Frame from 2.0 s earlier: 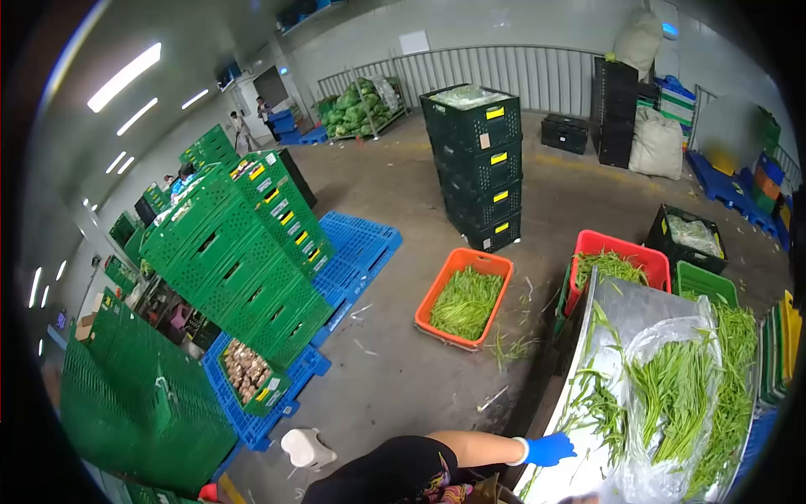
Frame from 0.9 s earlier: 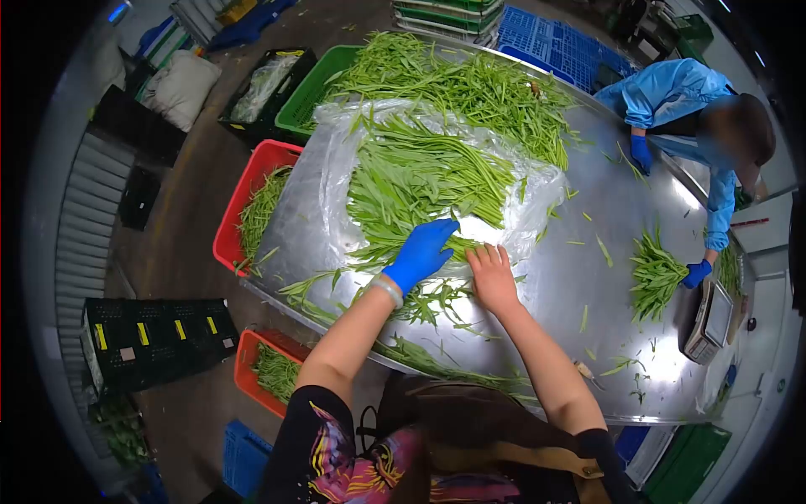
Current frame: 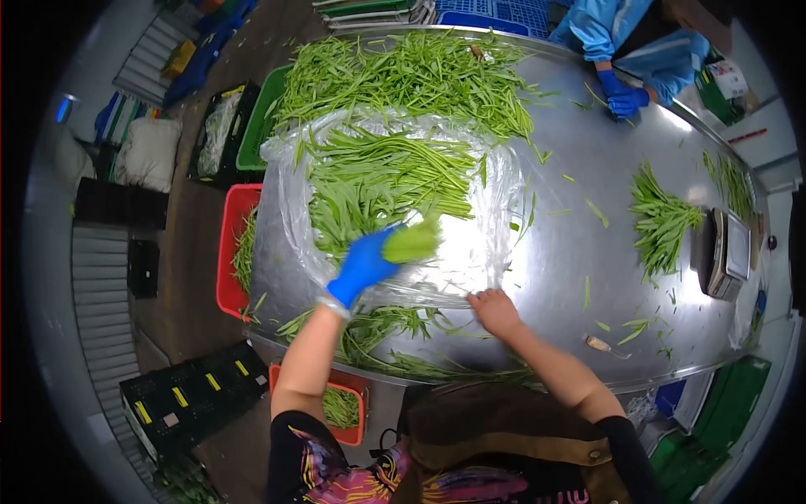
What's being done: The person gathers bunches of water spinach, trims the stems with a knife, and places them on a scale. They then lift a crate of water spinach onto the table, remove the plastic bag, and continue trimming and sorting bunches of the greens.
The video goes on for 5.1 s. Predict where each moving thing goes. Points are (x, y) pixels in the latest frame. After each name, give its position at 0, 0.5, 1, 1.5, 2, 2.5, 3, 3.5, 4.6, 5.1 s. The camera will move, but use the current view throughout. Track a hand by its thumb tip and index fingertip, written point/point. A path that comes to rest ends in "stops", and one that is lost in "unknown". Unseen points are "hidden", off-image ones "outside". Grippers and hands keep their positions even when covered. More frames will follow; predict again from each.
bunch of water spinach: (378, 246) (289, 308) (397, 336) (412, 353) (489, 369) (483, 387) (470, 389) (449, 359) (493, 405) (509, 360)
curved knife with wooden handle: (604, 346) (604, 346) (604, 346) (604, 346) (605, 337) (511, 365) (502, 362) (536, 347) (537, 409) hidden
left hand: (394, 264)/(396, 230) (208, 353)/(184, 293) (387, 361)/(386, 310) (420, 361)/(415, 340) (512, 367)/(510, 345) (507, 380)/(515, 357) (490, 376)/(491, 367) (447, 358)/(446, 340) (482, 384)/(484, 370) (452, 345)/(447, 321)
right hand: (480, 308)/(471, 299) (503, 324)/(498, 302) (416, 379)/(419, 324) (565, 342)/(558, 338) (595, 351)/(593, 351) (540, 377)/(537, 366) (512, 370)/(517, 366) (543, 367)/(549, 344) (509, 454)/(505, 411) (526, 378)/(530, 348)

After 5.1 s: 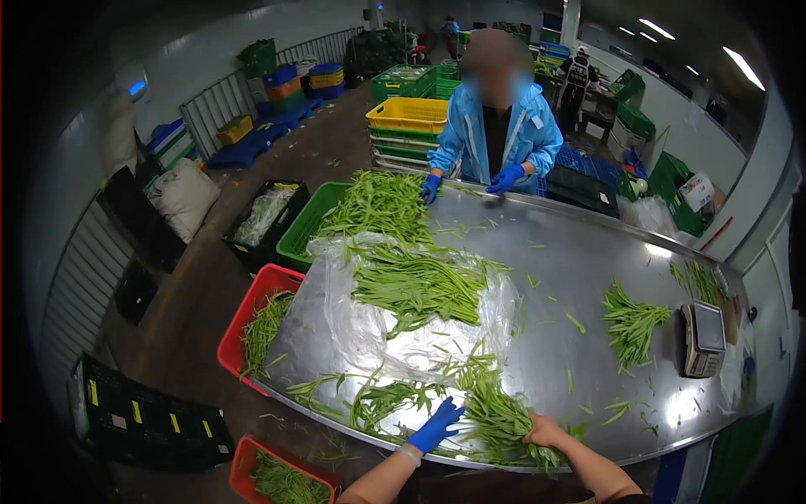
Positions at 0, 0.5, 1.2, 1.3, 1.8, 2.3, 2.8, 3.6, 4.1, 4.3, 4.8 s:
bunch of water spinach: (506, 422) (521, 408) (540, 414) (537, 412) (538, 427) (535, 430) (541, 422) (558, 424) (559, 414) (559, 423) (581, 428)
left hand: (458, 411)/(452, 398) (454, 388)/(454, 372) (427, 361)/(427, 354) (459, 379)/(460, 366) (489, 404)/(491, 390) (468, 394)/(476, 383) (492, 407)/(496, 395) (414, 359)/(416, 354) (462, 389)/(467, 384) (453, 385)/(463, 377) (466, 396)/(465, 384)
right hand: (522, 439)/(523, 416) (545, 419)/(537, 395) (563, 427)/(554, 392) (560, 426)/(549, 395) (561, 422)/(543, 398) (559, 434)/(544, 405) (553, 436)/(548, 403) (553, 442)/(548, 416) (556, 437)/(558, 409) (555, 446)/(549, 422) (561, 455)/(553, 443)

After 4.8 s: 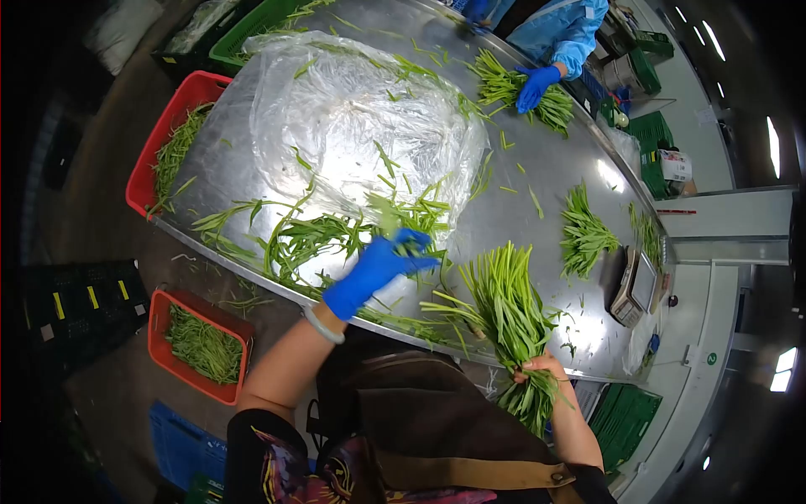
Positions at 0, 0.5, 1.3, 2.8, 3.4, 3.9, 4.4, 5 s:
bunch of water spinach: (516, 321) (521, 322) (412, 283) (585, 241) stops
curved knife with wooden handle: (472, 325) (472, 325) (472, 325) (472, 325) (472, 325) (458, 311) (393, 273) (227, 208)
pile of loose leaf scraps: (309, 242) (309, 242) (309, 242) (309, 242) (309, 242) (309, 242) (301, 211) (236, 175)
left hand: (431, 258)/(427, 239) (389, 214)/(371, 180) (464, 284)/(468, 264) (527, 305)/(527, 292) (494, 337)/(488, 325) (432, 336)/(427, 316) (274, 244)/(279, 229) (244, 441)/(241, 438)
right hand: (527, 365)/(515, 345) (531, 360)/(523, 337) (473, 352)/(500, 310) (612, 280)/(622, 266) (531, 290)/(540, 271) (478, 334)/(483, 320) (394, 294)/(400, 278) (224, 214)/(229, 187)

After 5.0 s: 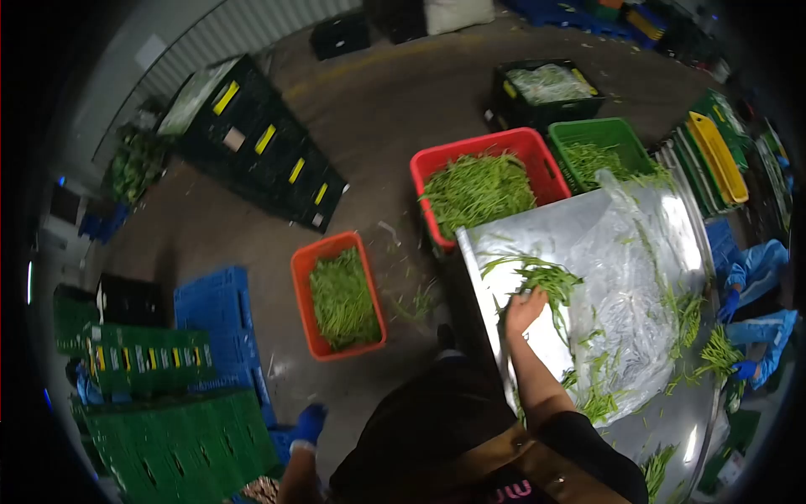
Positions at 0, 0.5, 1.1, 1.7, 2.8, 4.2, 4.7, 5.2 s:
curved knife with wooden handle: (520, 291) (511, 271) (499, 247) hidden (213, 74) hidden hidden (488, 326)
dark green plastic crate: (214, 111) (214, 111) (214, 111) (214, 111) (212, 106) hidden hidden (370, 208)
full clear plastic bag of water spinach: (191, 98) (191, 98) (191, 98) (191, 98) (188, 95) hidden hidden (343, 212)

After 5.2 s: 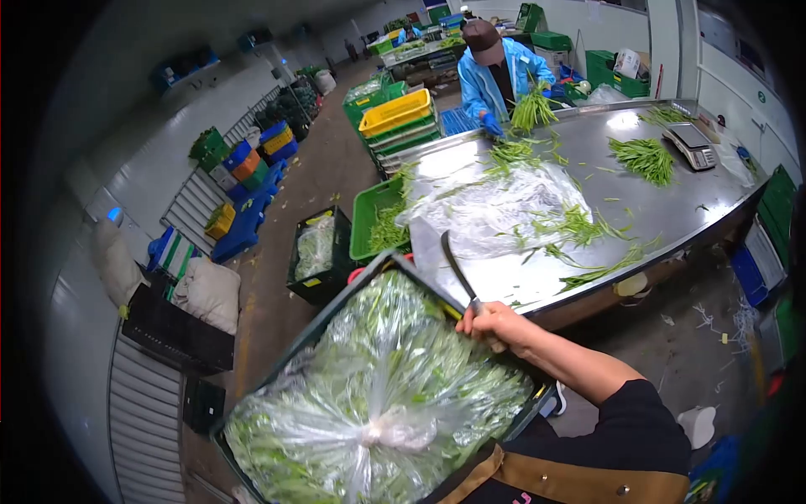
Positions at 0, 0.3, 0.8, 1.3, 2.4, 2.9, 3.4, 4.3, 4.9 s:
curved knife with wooden handle: (469, 292) (606, 207) (655, 205) (653, 205) hidden hidden hidden hidden hidden
dark green plastic crate: (384, 403) (490, 320) (544, 276) (532, 276) (550, 278) (548, 275) (543, 252) (527, 224) (512, 197)
full clear plastic bag of water spinach: (382, 403) (489, 321) (546, 276) (534, 276) (547, 279) (546, 278) (531, 222) (528, 204) (505, 175)
left hand: (275, 503)/(284, 502) (362, 404)/(360, 410) (440, 283)/(430, 281) (521, 320)/(509, 292) (446, 308)/(429, 287) (441, 301)/(428, 284) (415, 235)/(407, 219) (432, 194)/(435, 192) (422, 175)/(423, 176)
right hand: (472, 328)/(466, 327) (607, 235)/(604, 236) (650, 218)/(649, 218) (649, 215)/(649, 216) (647, 308)/(646, 312) (648, 308)/(648, 314) (654, 261)/(654, 271) (625, 210)/(625, 221) (595, 202)/(595, 211)

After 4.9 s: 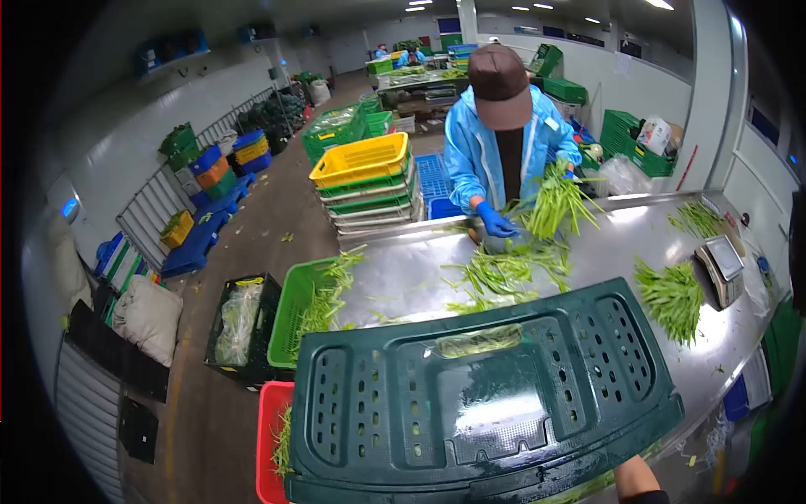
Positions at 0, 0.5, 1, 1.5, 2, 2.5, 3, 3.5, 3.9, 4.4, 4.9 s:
curved knife with wooden handle: hidden hidden hidden hidden hidden (675, 243) (633, 224) (636, 227) (517, 419) (483, 394) (657, 376)
dark green plastic crate: (479, 397) (475, 364) (465, 340) (500, 325) (537, 281) (528, 236) (494, 236) (473, 236) stops
full clear plastic bag of water spinach: (479, 341) hidden hidden hidden (471, 400) (471, 400) (471, 400) (471, 400) (464, 396) (467, 395) (478, 384)
left hand: (320, 384)/(326, 374) (351, 326)/(353, 318) (372, 322)/(371, 309) (361, 314)/(358, 302) (418, 283)/(409, 268) (417, 269)/(408, 250) (363, 265)/(369, 271) (450, 377)/(447, 362) (438, 373)/(436, 369) (432, 363)/(432, 357) (373, 271)/(371, 270)
right hand: (602, 418)/(595, 429) (623, 385)/(617, 398) (645, 347)/(642, 363) (668, 353)/(664, 370) (681, 285)/(685, 297) (666, 256)/(666, 264) (632, 234)/(639, 234) (622, 242)/(631, 233) (539, 433)/(537, 418) (509, 409)/(499, 392) (671, 390)/(666, 375)

